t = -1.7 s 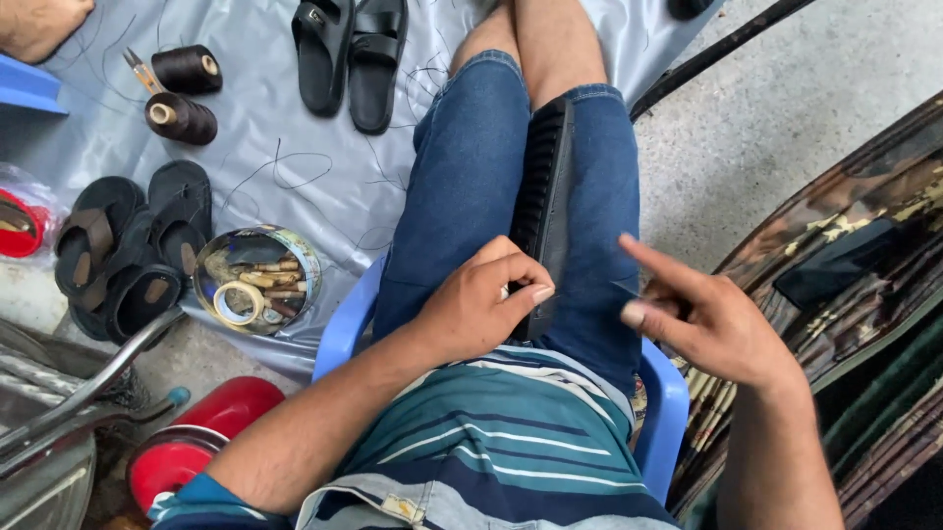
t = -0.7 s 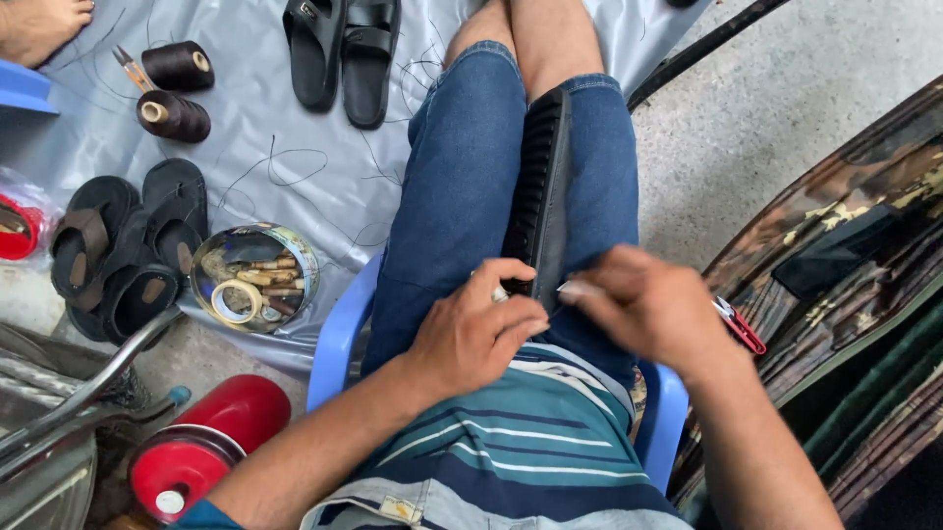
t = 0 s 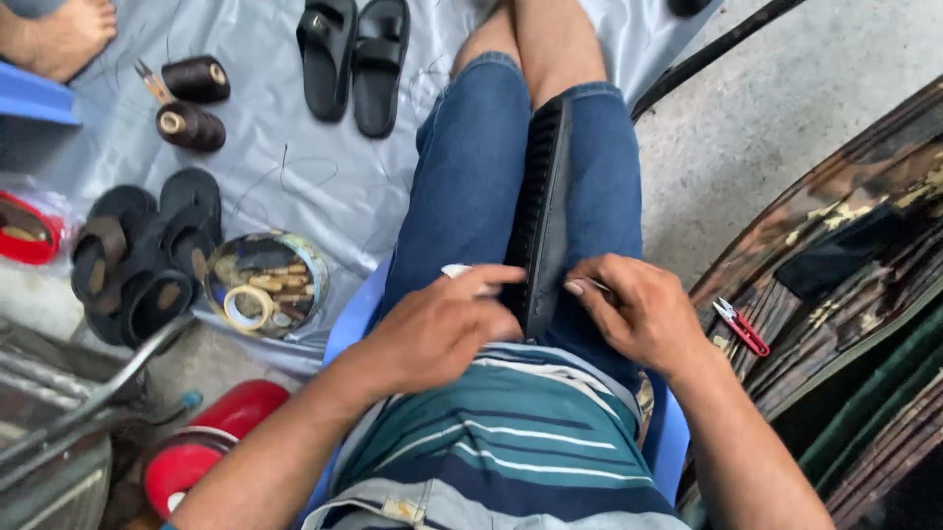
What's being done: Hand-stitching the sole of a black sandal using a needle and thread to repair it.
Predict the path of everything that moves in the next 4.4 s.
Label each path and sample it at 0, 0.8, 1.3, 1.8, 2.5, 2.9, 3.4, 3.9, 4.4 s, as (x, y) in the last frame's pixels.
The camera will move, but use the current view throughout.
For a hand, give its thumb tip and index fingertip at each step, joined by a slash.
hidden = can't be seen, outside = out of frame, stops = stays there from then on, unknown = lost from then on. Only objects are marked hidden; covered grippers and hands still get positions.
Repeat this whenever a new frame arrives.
black sandal with ribbed sole: (541, 216) (533, 217) (537, 215) (539, 212) (542, 234) (549, 248) (551, 240) (552, 249) (550, 259)
stitching awl needle: (594, 286) (581, 289) (568, 286) (561, 289) (565, 325) (572, 332) (638, 336) (583, 335) (714, 350)
dark stitching thread: (525, 302) (492, 284) (532, 299) (531, 293) (536, 330) (552, 322) (595, 339) (549, 348) (565, 328)
left hand: (499, 334)/(513, 334) (378, 217)/(373, 225) (531, 317)/(528, 284) (534, 316)/(537, 286) (506, 337)/(523, 319) (500, 346)/(553, 314) (569, 352)/(573, 339) (536, 380)/(540, 369) (489, 354)/(516, 317)
right hand: (568, 290)/(568, 279) (600, 301)/(569, 277) (585, 291)/(548, 283) (573, 299)/(547, 284) (574, 347)/(546, 327) (593, 363)/(556, 326) (662, 370)/(622, 302) (579, 345)/(592, 343) (716, 326)/(714, 291)

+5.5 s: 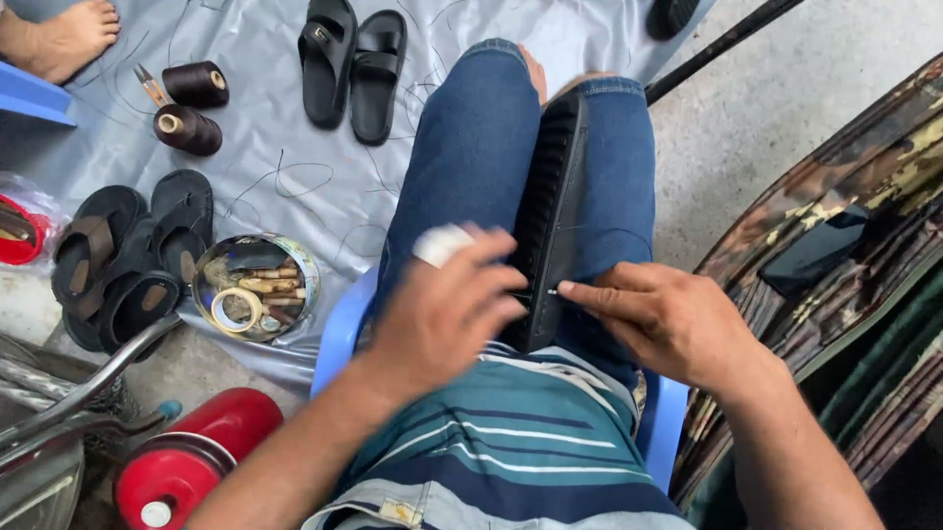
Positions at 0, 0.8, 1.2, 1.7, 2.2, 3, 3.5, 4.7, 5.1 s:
stitching awl needle: (572, 296) (566, 296) (572, 293) (568, 297) (563, 287) (647, 293) (610, 317) (602, 280) (615, 289)
dark stitching thread: (523, 294) (541, 298) (539, 293) (537, 301) (506, 299) (589, 279) (566, 300) (519, 364) (529, 290)
left hand: (499, 298)/(507, 292) (536, 320)/(536, 299) (547, 337)/(545, 292) (540, 342)/(532, 303) (471, 315)/(485, 310) (529, 311)/(562, 272) (557, 304)/(557, 295) (512, 393)/(531, 411) (493, 305)/(537, 273)
right hand: (602, 310)/(562, 285) (581, 304)/(557, 288) (585, 312)/(561, 293) (595, 312)/(557, 288) (577, 311)/(562, 287) (658, 337)/(622, 273) (571, 313)/(566, 309) (577, 279)/(578, 269) (578, 291)/(577, 279)

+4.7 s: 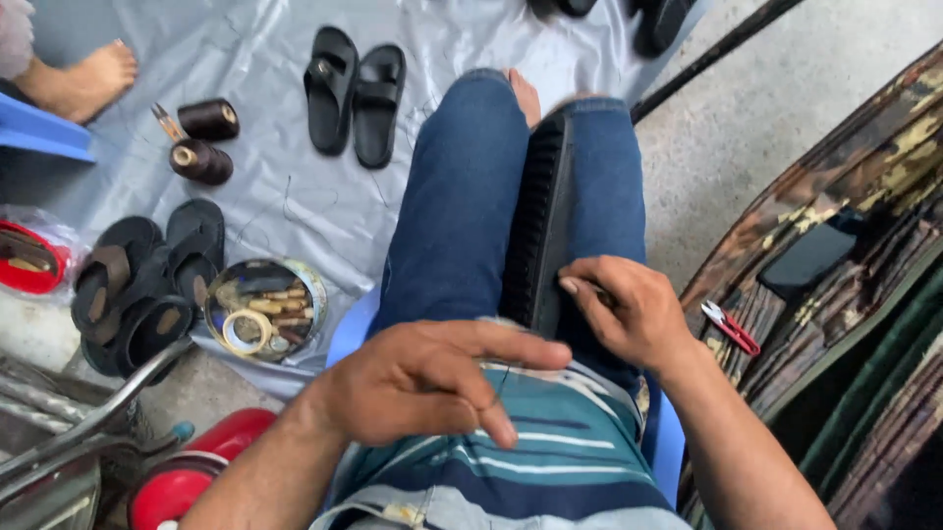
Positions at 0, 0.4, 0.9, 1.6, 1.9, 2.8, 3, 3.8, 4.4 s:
stitching awl needle: (592, 290) (605, 298) (568, 297) (568, 297) (564, 297) (558, 293) (551, 295) (632, 314) (626, 327)
dark stitching thread: (508, 368) (523, 303) (521, 300) (535, 308) (535, 305) (532, 315) (507, 286) (585, 299) (556, 328)
left hand: (502, 396)/(522, 413) (490, 318)/(530, 286) (519, 314)/(512, 284) (534, 331)/(534, 301) (535, 330)/(537, 302) (507, 331)/(519, 329) (498, 296)/(496, 287) (558, 305)/(565, 298) (523, 338)/(529, 334)
right hand: (568, 290)/(569, 280) (570, 301)/(569, 291) (595, 312)/(556, 290) (586, 318)/(553, 288) (576, 306)/(551, 292) (568, 306)/(543, 290) (569, 316)/(545, 297) (633, 327)/(601, 269) (616, 311)/(619, 313)

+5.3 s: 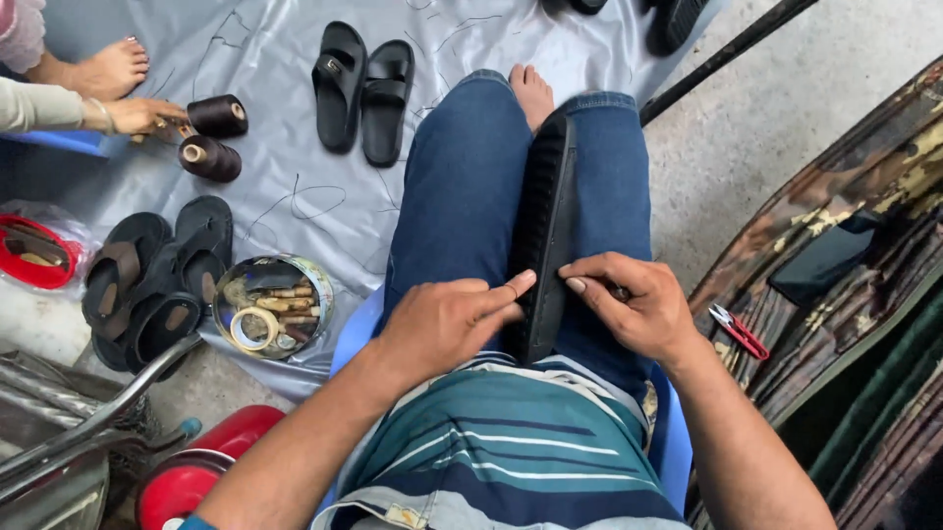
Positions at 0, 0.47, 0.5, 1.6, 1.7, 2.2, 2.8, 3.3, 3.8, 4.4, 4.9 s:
black sandal with ribbed sole: (542, 238) (540, 242) (540, 242) (546, 220) (546, 227) (548, 220) (550, 230) (550, 225) (549, 232) stops
stitching awl needle: (604, 284) (582, 296) (579, 298) (568, 281) (567, 287) (567, 286) (604, 288) (636, 288) (586, 306) (718, 309) (611, 270)
dark stitching thread: (533, 291) (503, 293) (509, 296) (541, 290) (541, 293) (536, 300) (572, 280) (597, 288) (559, 309) (565, 290) (537, 280)
left hand: (517, 320)/(530, 277) (368, 226)/(370, 210) (403, 242)/(405, 225) (543, 318)/(545, 295) (546, 316)/(549, 297) (521, 321)/(542, 312) (511, 311)/(572, 273) (576, 296)/(578, 287) (549, 316)/(555, 312) (504, 307)/(519, 267) (541, 343)/(542, 272)
right hand: (573, 277)/(563, 267) (608, 317)/(570, 277) (604, 314)/(567, 279) (575, 300)/(560, 286) (572, 296)/(561, 283) (584, 299)/(560, 285) (633, 323)/(590, 273) (660, 321)/(622, 257) (582, 314)/(582, 302) (603, 321)/(593, 278) (581, 271)/(573, 265)

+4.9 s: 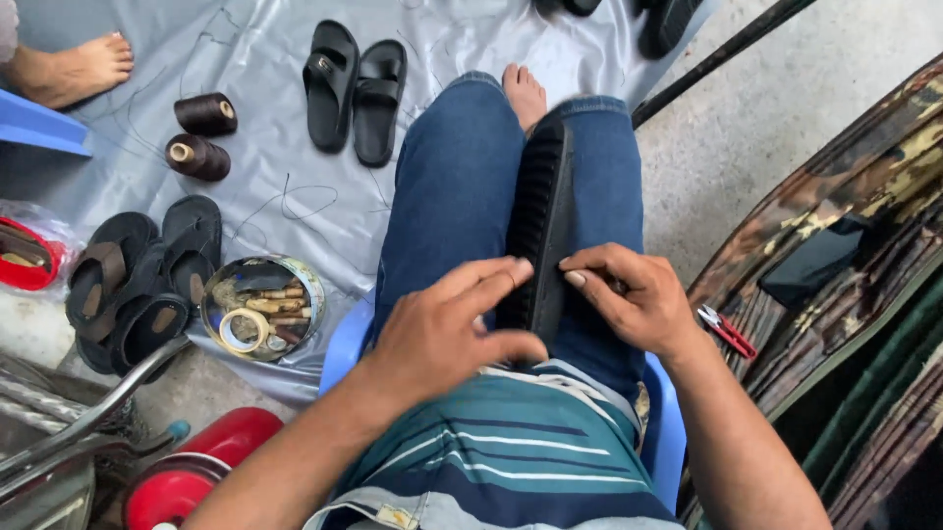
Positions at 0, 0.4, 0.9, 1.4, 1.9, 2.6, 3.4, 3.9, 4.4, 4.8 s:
stitching awl needle: (604, 277) (606, 278) (571, 286) (574, 287) (559, 277) (563, 288) (653, 289) (576, 302) (643, 302) (604, 274)
dark stitching thread: (530, 287) (503, 285) (536, 295) (543, 298) (530, 283) (519, 277) (603, 287) (550, 304) (563, 290) (520, 315)
left hand: (535, 351)/(536, 280) (433, 282)/(454, 271) (541, 321)/(531, 288) (541, 318)/(540, 292) (533, 316)/(534, 290) (509, 280)/(517, 251) (578, 303)/(584, 278) (535, 326)/(541, 318) (495, 303)/(508, 265) (536, 385)/(552, 322)
right hand: (574, 278)/(566, 271) (602, 322)/(585, 260) (604, 300)/(558, 278) (595, 307)/(558, 278) (557, 294)/(552, 286) (572, 303)/(554, 284) (663, 324)/(625, 260) (568, 317)/(587, 306) (626, 293)/(624, 252) (575, 269)/(572, 265)

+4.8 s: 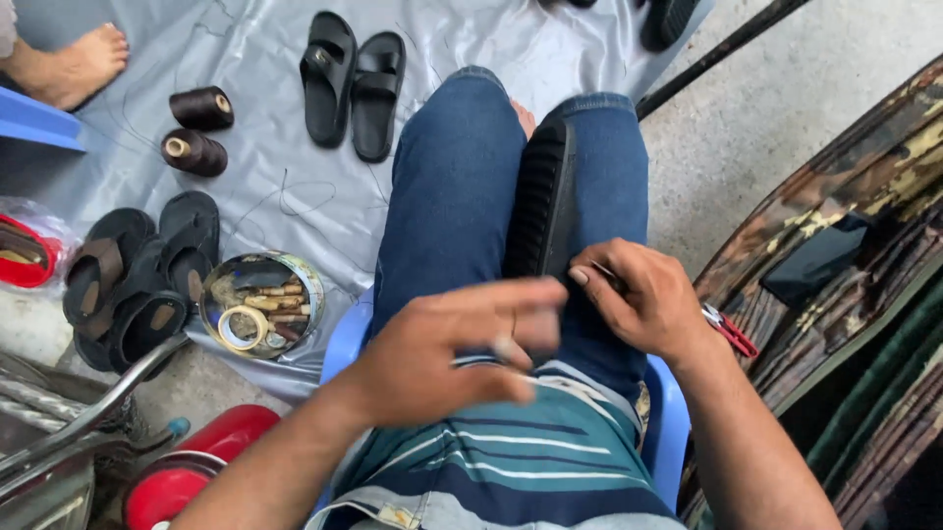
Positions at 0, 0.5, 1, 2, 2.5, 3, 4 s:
stitching awl needle: (604, 272) (606, 267) (573, 278) (562, 282) (562, 283) (591, 293) (622, 318)
dark stitching thread: (519, 317) (509, 281) (534, 282) (532, 288) (521, 280) (567, 279) (563, 313)
left hand: (536, 387)/(552, 324) (454, 287)/(478, 277) (536, 312)/(530, 270) (525, 314)/(533, 289) (511, 297)/(524, 276) (500, 292)/(567, 263) (537, 318)/(544, 312)
right hand: (575, 268)/(572, 263) (594, 306)/(583, 257) (605, 295)/(562, 269) (571, 299)/(554, 285) (579, 301)/(553, 279) (625, 320)/(583, 276) (603, 322)/(610, 311)

